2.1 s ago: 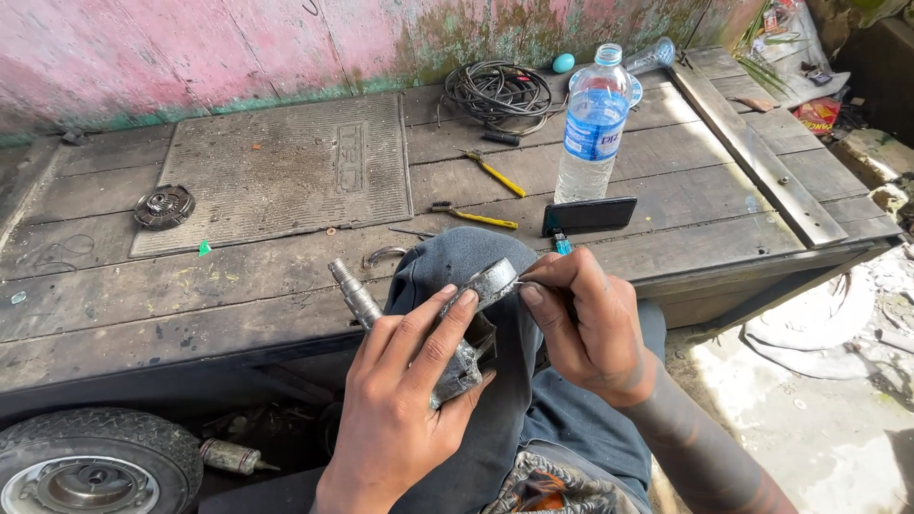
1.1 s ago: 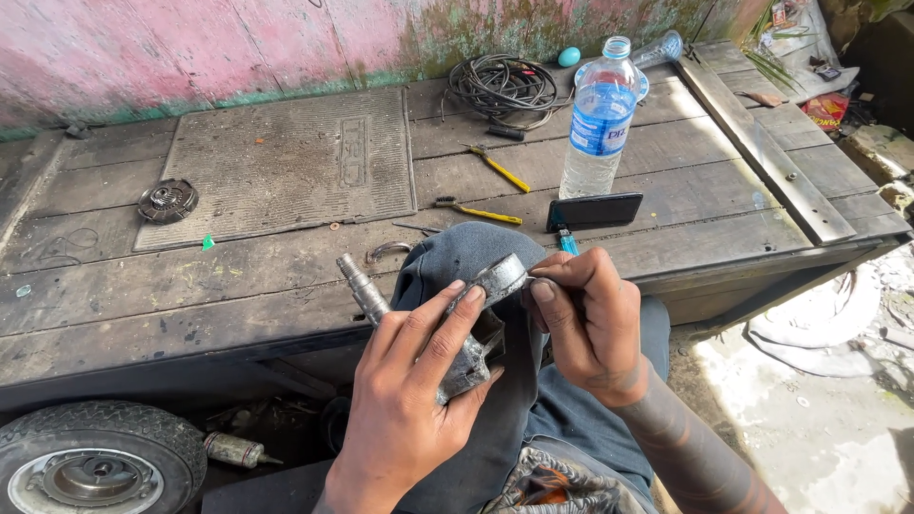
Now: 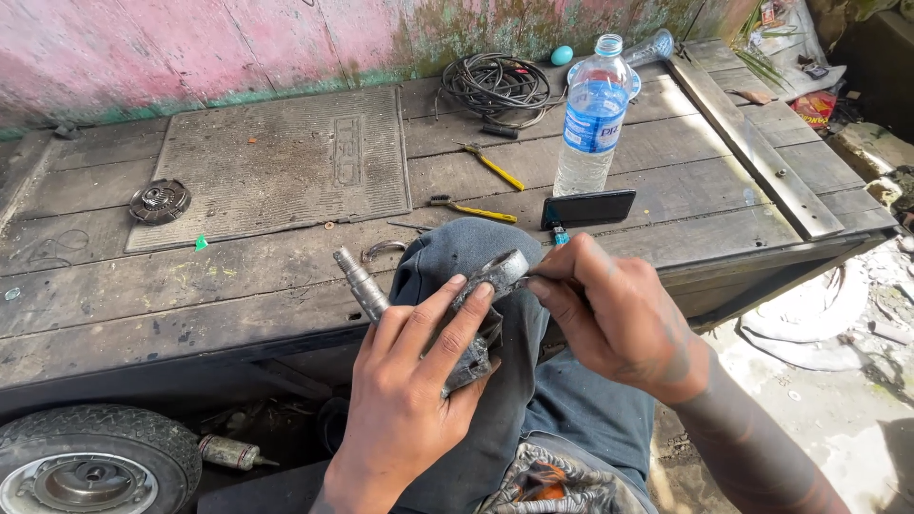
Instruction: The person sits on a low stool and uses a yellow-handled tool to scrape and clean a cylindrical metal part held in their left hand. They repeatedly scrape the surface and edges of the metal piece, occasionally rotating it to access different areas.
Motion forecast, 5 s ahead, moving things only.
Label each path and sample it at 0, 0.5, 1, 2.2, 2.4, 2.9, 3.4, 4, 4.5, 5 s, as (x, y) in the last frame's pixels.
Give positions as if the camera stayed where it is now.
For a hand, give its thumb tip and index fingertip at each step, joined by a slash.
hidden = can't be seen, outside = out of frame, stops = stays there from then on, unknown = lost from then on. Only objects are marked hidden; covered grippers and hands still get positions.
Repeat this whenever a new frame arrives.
yellow-handled utility knife: (536, 276) (539, 281) (547, 276) (558, 281) (552, 290) (551, 291) (550, 292) (556, 285) (561, 280) (589, 268)
left hand: (491, 356)/(486, 292) (492, 359)/(490, 297) (490, 361)/(490, 294) (487, 369)/(496, 296) (475, 374)/(502, 299) (468, 368)/(505, 298) (464, 365)/(510, 301) (475, 370)/(509, 295) (463, 356)/(507, 298) (462, 339)/(494, 304)
right hand: (537, 288)/(545, 280) (544, 289)/(559, 287) (554, 284)/(567, 279) (567, 288)/(576, 279) (559, 296)/(561, 285) (540, 298)/(567, 286) (556, 289)/(579, 279) (551, 294)/(568, 286) (568, 288)/(577, 271) (592, 276)/(600, 269)

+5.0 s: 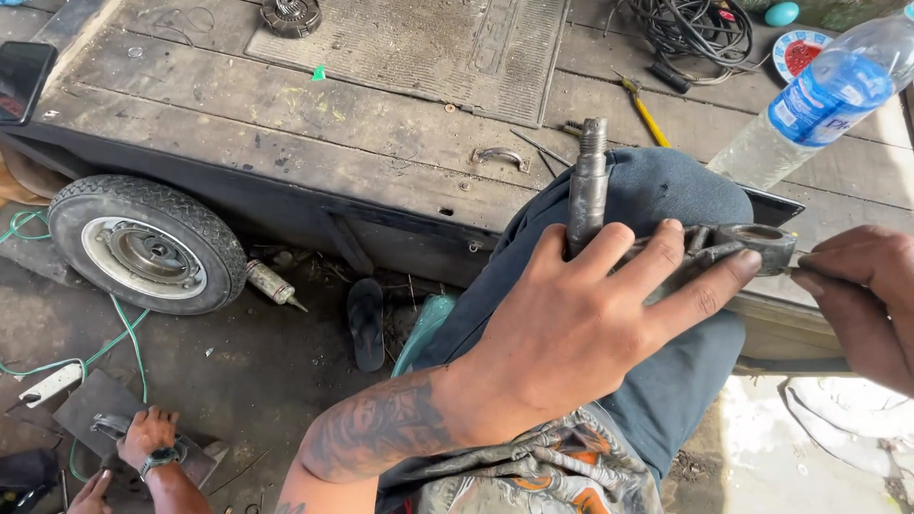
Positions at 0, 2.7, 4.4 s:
metal part with shaft and ring: (700, 248) (684, 246) (591, 175)
yellow-handled utility knife: (794, 266) (898, 336) hidden
left hand: (657, 283)/(745, 261) (645, 316)/(725, 256) (664, 300)/(660, 286)
right hand: (797, 276)/(807, 272) outside/(891, 327) (783, 244)/(754, 241)

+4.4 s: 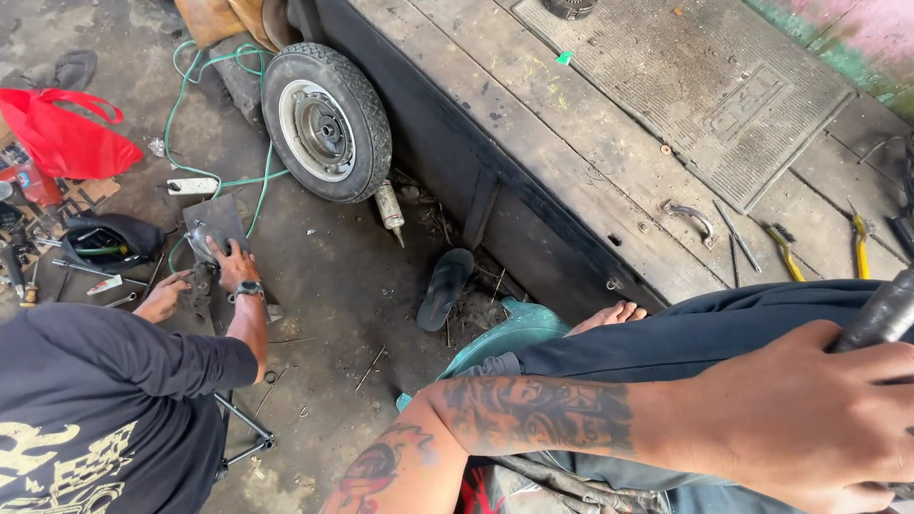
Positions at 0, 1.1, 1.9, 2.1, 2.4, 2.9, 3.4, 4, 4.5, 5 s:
metal part with shaft and ring: (885, 314) outside outside outside outside outside outside outside outside outside
left hand: (905, 477)/(904, 461) outside outside outside outside (911, 500)/outside (845, 500)/outside (790, 474)/outside outside (894, 508)/outside

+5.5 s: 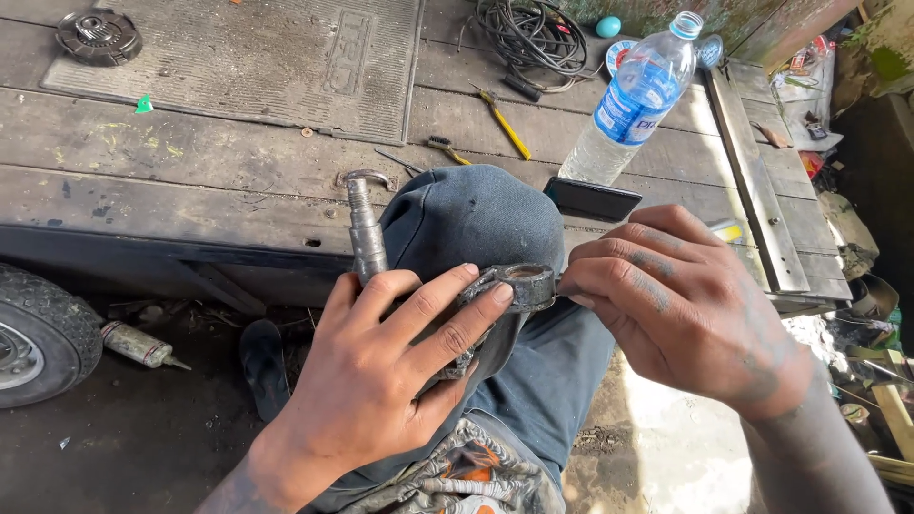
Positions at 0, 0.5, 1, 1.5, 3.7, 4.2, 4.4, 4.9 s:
metal part with shaft and ring: (481, 288) (482, 288) (482, 289) (492, 295) (481, 317) (487, 305) (487, 305) (475, 301)
yellow-handled utility knife: (721, 233) (700, 222) (737, 245) (739, 249) hidden hidden hidden (703, 283)
left hand: (470, 365)/(506, 293) (467, 370)/(506, 297) (471, 367)/(509, 298) (469, 375)/(519, 307) (462, 345)/(505, 309) (488, 344)/(501, 309) (477, 337)/(510, 308) (464, 372)/(503, 305)
right hand: (572, 294)/(573, 287) (581, 300)/(565, 290) (577, 301)/(569, 297) (573, 323)/(567, 305) unknown

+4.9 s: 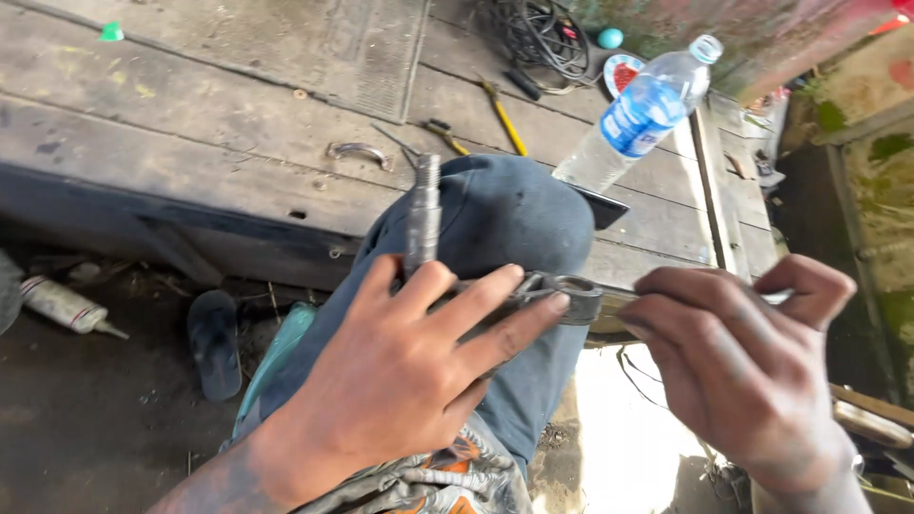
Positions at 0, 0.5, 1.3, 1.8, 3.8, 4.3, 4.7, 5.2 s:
metal part with shaft and ring: (521, 294) (531, 290) (533, 288) (530, 292) (448, 239) (450, 242) (453, 220) (511, 314)
yellow-handled utility knife: (771, 298) (813, 333) (788, 284) (613, 318) hidden hidden hidden (627, 368)
left hand: (498, 366)/(557, 301) (496, 357)/(567, 301) (498, 351)/(570, 300) (493, 360)/(575, 303) (490, 340)/(494, 356) (487, 340)/(500, 353) (502, 349)/(534, 326) (501, 369)/(545, 325)
right hand: (626, 317)/(633, 310) (619, 321)/(622, 318) (623, 323)/(621, 312) (640, 331)/(620, 309) unknown

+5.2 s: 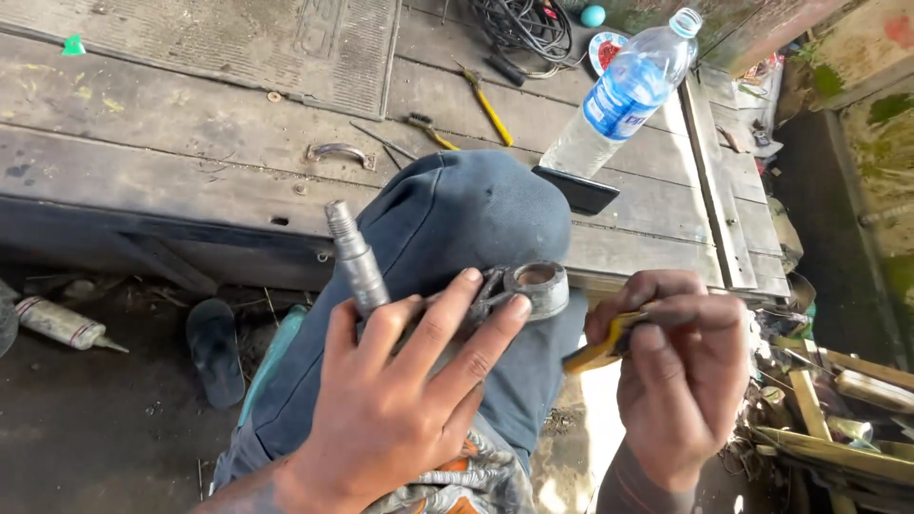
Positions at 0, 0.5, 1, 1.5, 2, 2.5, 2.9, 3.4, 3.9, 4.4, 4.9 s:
metal part with shaft and ring: (488, 297) (498, 296) (492, 298) (488, 297) (487, 297) (488, 298) (488, 298) (480, 291) (479, 280) (487, 294) (482, 289)
yellow-handled utility knife: (607, 343) (643, 332) (630, 349) (625, 350) (629, 318) (578, 311) (567, 303) (557, 295) (571, 274) (638, 338) (608, 336)
left hand: (482, 353)/(522, 305) (495, 353)/(534, 304) (489, 365)/(528, 303) (497, 352)/(526, 297) (481, 357)/(522, 298) (485, 354)/(524, 297) (489, 349)/(525, 297) (483, 346)/(516, 286) (492, 336)/(514, 273) (480, 350)/(519, 292) (493, 346)/(516, 288)
right hand: (647, 335)/(657, 324) (588, 331)/(586, 318) (579, 324)/(563, 313) (572, 308)/(560, 303) (603, 254)/(597, 242) (575, 316)/(577, 312) (572, 311)/(568, 301) (569, 296)/(562, 285) (572, 274)/(564, 264) (592, 305)/(586, 296) (577, 292)/(565, 285)

